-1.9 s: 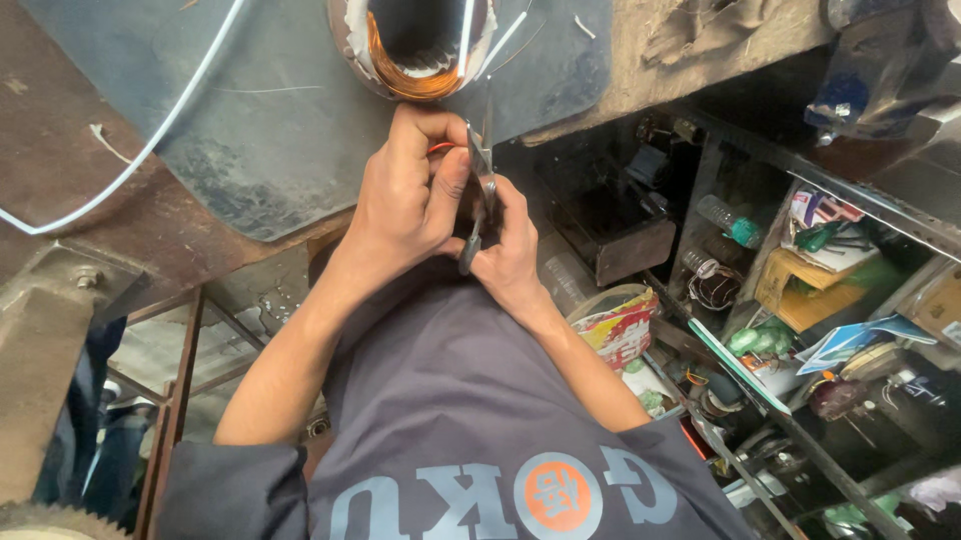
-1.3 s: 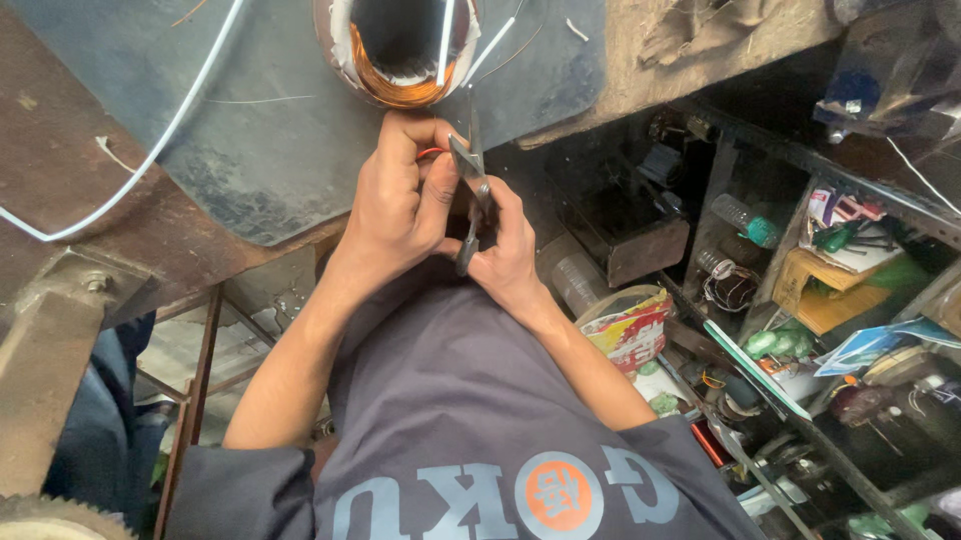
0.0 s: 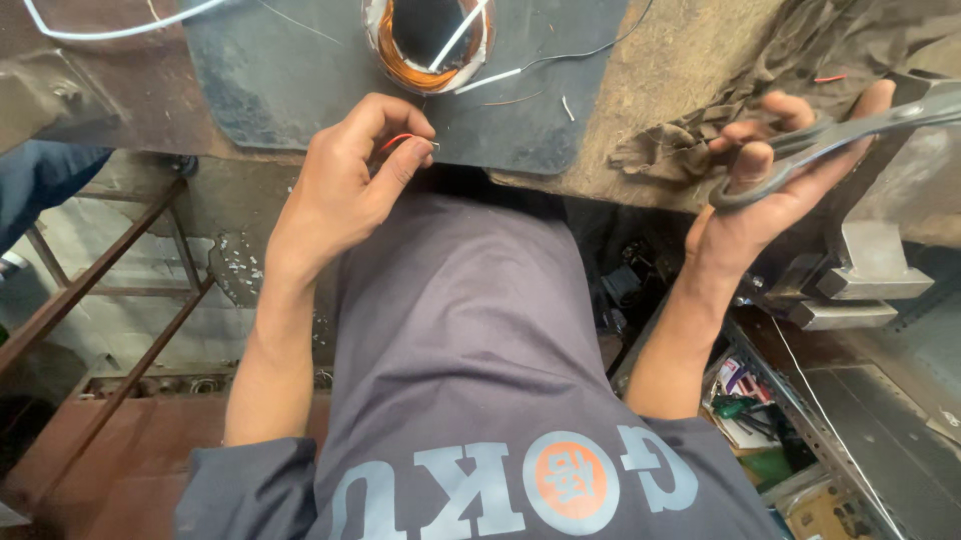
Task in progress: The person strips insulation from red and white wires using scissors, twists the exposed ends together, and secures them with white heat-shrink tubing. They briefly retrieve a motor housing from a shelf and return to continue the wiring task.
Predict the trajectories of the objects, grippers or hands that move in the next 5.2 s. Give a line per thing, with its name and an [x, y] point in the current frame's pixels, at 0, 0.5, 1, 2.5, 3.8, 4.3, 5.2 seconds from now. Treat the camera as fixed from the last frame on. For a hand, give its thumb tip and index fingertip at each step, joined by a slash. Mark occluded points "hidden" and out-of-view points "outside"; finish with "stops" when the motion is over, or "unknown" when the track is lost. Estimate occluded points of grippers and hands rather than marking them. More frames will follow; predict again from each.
large metal scissors: [853, 131] [675, 169] [581, 185] [541, 146] [471, 213] [458, 209] [633, 130]
red insulated wire: [398, 139] [406, 136] [412, 139] [440, 151] [413, 155] [400, 148] [385, 123]
left hand: [425, 143]/[419, 132] [428, 147]/[429, 140] [429, 154]/[430, 138] [443, 153]/[445, 142] [444, 170]/[450, 156] [426, 170]/[441, 155] [392, 136]/[402, 122]
right hand: [739, 149]/[866, 105] [566, 185]/[656, 147] [487, 196]/[577, 160] [465, 172]/[540, 132] [439, 245]/[499, 194] [433, 230]/[486, 195] unknown

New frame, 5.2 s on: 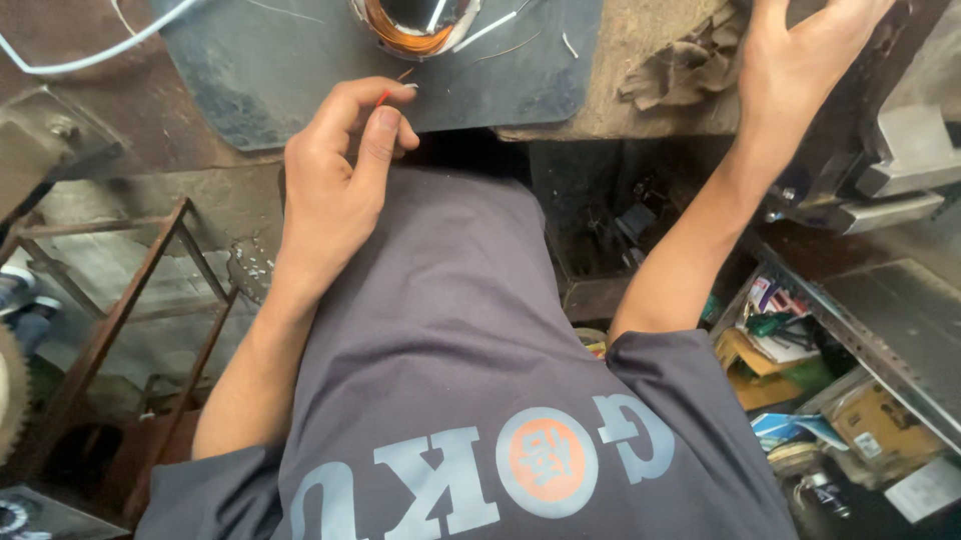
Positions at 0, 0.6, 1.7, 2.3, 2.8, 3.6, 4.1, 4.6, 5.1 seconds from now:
large metal scissors: [617, 44] outside stops
red insulated wire: [384, 99] [372, 81] [434, 115] [461, 142] [470, 149] [471, 149] [476, 136] [465, 124] hidden
short white tubing sleeve: hidden [397, 164] [440, 179] [490, 184] [501, 169] [505, 163] [492, 154] [485, 140] [483, 141]
left hand: [394, 111]/[400, 95] [379, 90]/[372, 83] [431, 125]/[462, 130] [433, 128]/[441, 79] [444, 124]/[460, 102] [420, 117]/[442, 103] [424, 128]/[458, 98] [441, 130]/[461, 94] [434, 134]/[457, 97]

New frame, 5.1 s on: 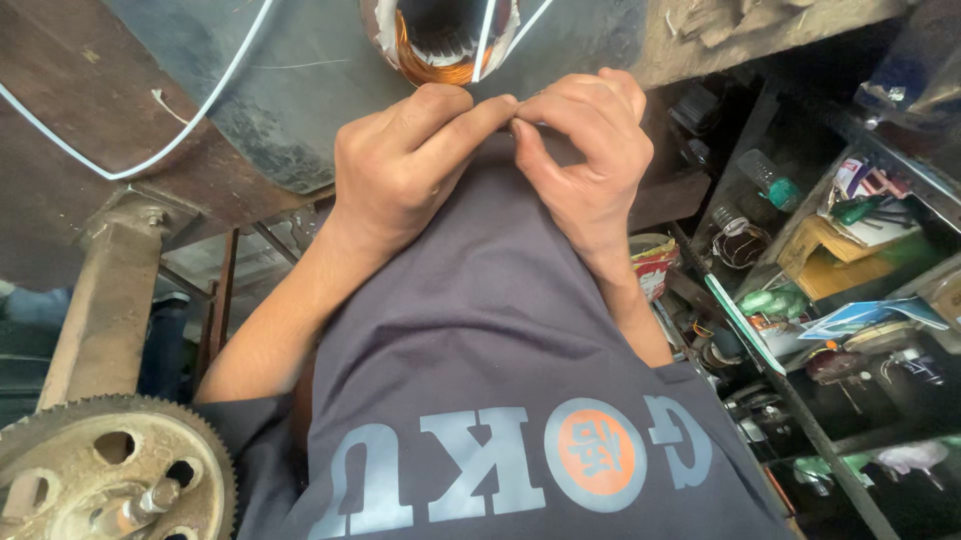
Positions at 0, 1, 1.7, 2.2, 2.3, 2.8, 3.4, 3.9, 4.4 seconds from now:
red insulated wire: hidden hidden hidden hidden hidden hidden hidden [617, 81] [530, 179]
short white tubing sleeve: [531, 122] [522, 119] [522, 121] [518, 115] [516, 113] [525, 109] [527, 95] [526, 52] [526, 52]
short white tubing sleeve: hidden hidden hidden hidden hidden hidden [567, 150] [594, 135] [584, 120]
left hand: [480, 131]/[500, 97] [489, 126]/[495, 107] [479, 124]/[487, 98] [483, 122]/[489, 88] [484, 118]/[487, 85] [482, 115]/[488, 90] [566, 171]/[566, 128] [574, 177]/[555, 163] [488, 220]/[477, 178]
right hand: [513, 126]/[524, 116] [513, 124]/[525, 110] [520, 123]/[537, 104] [522, 122]/[537, 105] [522, 121]/[537, 102] [525, 115]/[540, 86] [585, 72]/[558, 68] [597, 140]/[579, 125] [627, 52]/[615, 27]

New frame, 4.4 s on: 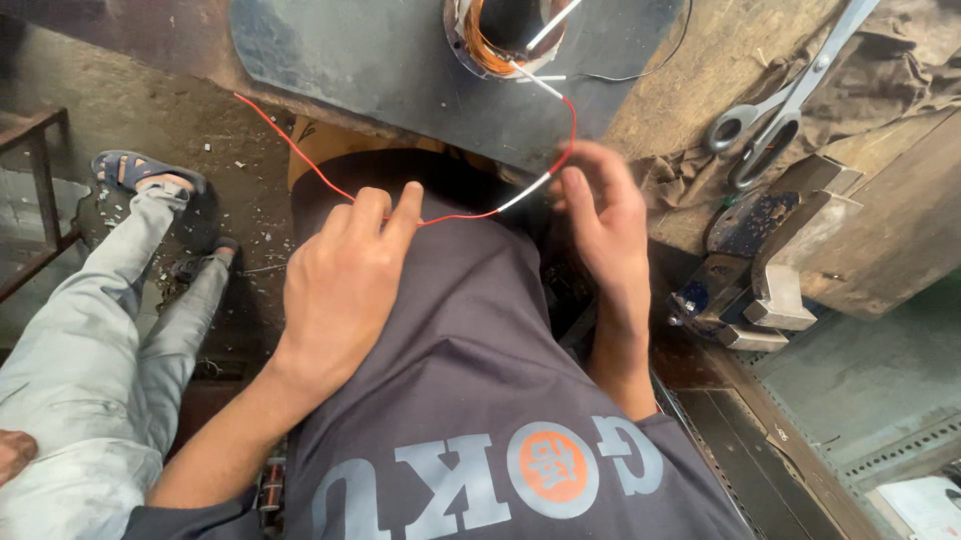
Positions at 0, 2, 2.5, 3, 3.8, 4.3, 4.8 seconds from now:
large metal scissors: [811, 75] hidden [690, 278] [594, 271] [577, 273] [590, 273] [574, 282]
red insulated wire: [458, 218] [556, 237] [590, 236] [598, 239] [597, 225] [548, 130] [559, 128]
short white tubing sleeve: [524, 192] [520, 162] hidden hidden hidden hidden hidden
left hand: [399, 235]/[413, 190] [545, 235]/[556, 213] [582, 232]/[585, 212] [568, 234]/[605, 219] [599, 225]/[607, 202] [570, 242]/[614, 221] [600, 253]/[605, 237]
right hand: [567, 168]/[563, 151] [723, 152]/[746, 140] [559, 315]/[673, 256] [507, 304]/[597, 255] [513, 326]/[551, 256] [516, 295]/[583, 251] [508, 368]/[509, 296]

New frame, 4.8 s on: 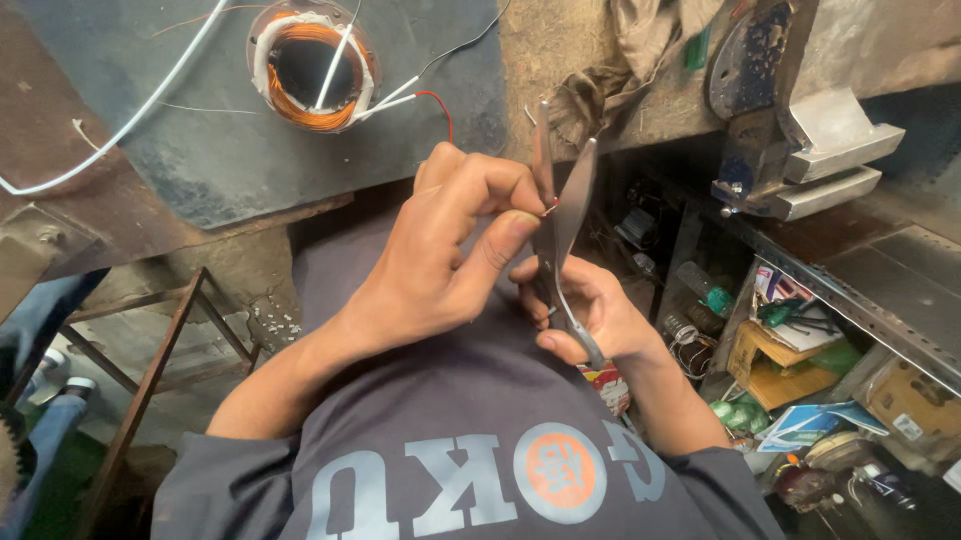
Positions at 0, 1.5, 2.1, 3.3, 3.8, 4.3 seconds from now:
large metal scissors: [553, 243] [468, 37] stops
red insulated wire: [447, 120] [443, 227] [390, 287] [384, 219] [397, 222] [361, 221]
motor stator with copper windings: [314, 67] [314, 67] [314, 67] [337, 73] stops
short white tubing sleeve: hidden [446, 161] [441, 182] [424, 205] [450, 198] [400, 192]
left hand: [525, 223]/[525, 205] [451, 238]/[434, 200] [364, 287]/[380, 269] [292, 96]/[290, 95] [339, 191]/[342, 175] [322, 195]/[307, 177]
right hand: [540, 344]/[517, 277] [611, 89]/[613, 61] [188, 137]/[193, 49] [403, 143]/[412, 136] [451, 190]/[454, 181] [473, 230]/[478, 222]

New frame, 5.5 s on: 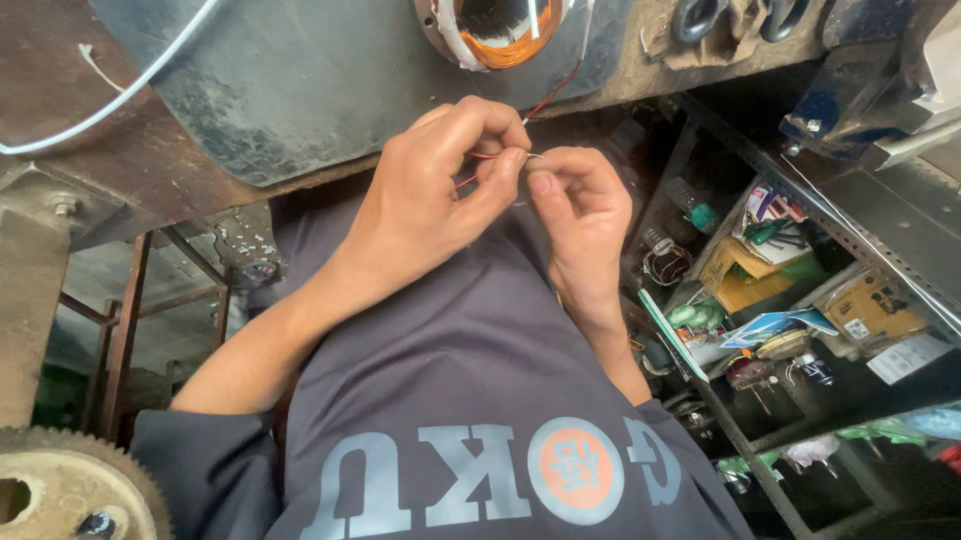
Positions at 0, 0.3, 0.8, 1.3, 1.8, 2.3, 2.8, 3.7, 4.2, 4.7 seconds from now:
red insulated wire: [468, 180] [543, 103] [519, 117] [538, 108] [528, 109] hidden hidden [528, 111] stops
short white tubing sleeve: [524, 123] [521, 120] [508, 129] [513, 131] [505, 125] hidden hidden [502, 130] [499, 135] [495, 140]
left hand: [516, 158]/[510, 137] [511, 161]/[504, 136] [492, 157]/[480, 132] [491, 156]/[481, 129] [487, 154]/[475, 135] [488, 151]/[478, 126] [491, 154]/[483, 126] [482, 145]/[470, 124] stops
right hand: [535, 178]/[539, 165] [535, 167]/[542, 155] [519, 133]/[524, 122] [511, 192]/[517, 181] [513, 142]/[520, 130] [502, 149]/[506, 132] [515, 139]/[524, 127] [501, 149]/[504, 134] [493, 154]/[496, 134] [501, 179]/[505, 165]

